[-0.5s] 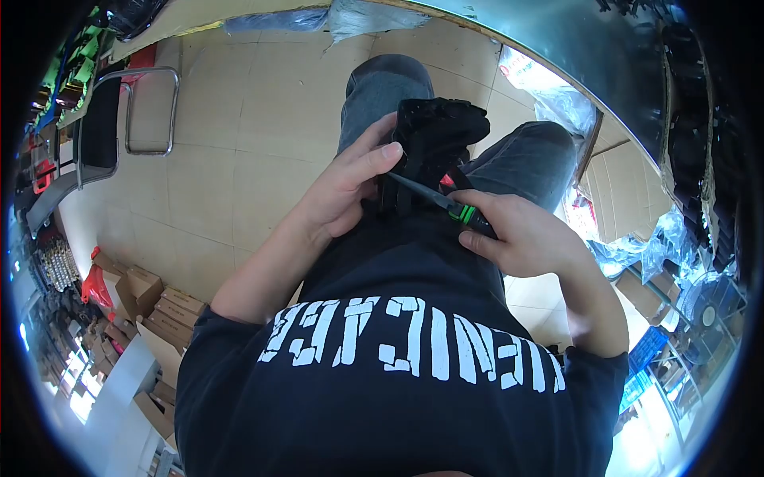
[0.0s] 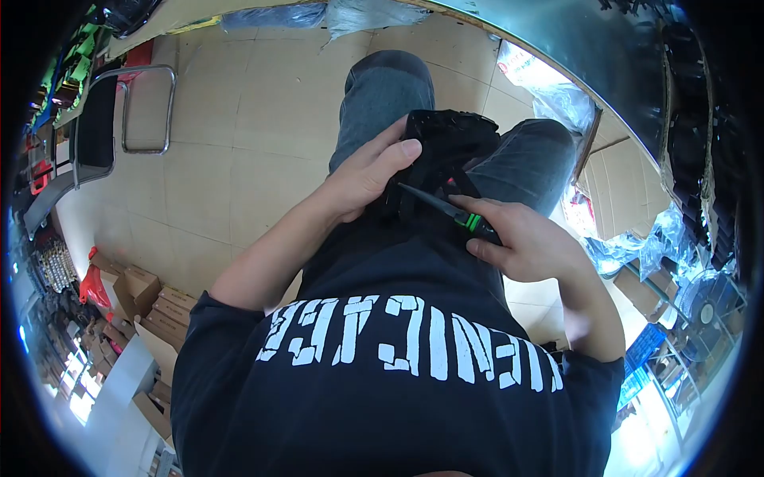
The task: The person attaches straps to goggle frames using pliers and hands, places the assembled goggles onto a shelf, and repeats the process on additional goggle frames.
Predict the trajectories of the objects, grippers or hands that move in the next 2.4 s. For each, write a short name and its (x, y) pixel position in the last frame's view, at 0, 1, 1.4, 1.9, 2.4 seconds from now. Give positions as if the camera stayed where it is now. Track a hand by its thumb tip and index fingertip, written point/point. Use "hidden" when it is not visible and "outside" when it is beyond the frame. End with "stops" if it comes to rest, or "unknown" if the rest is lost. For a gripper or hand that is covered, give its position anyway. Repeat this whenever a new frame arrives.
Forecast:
black goggles with strap: (442, 149) (444, 152) (454, 155) (416, 129) (392, 118)
green and black handled pliers: (460, 216) (450, 222) (455, 224) (485, 201) (484, 228)
left hand: (418, 139)/(422, 126) (417, 150)/(422, 122) (420, 151)/(419, 118) (350, 97)/(434, 117) (329, 96)/(415, 88)
right hand: (471, 243)/(455, 196) (469, 252)/(456, 221) (476, 254)/(463, 215) (484, 247)/(473, 188) (487, 279)/(466, 199)

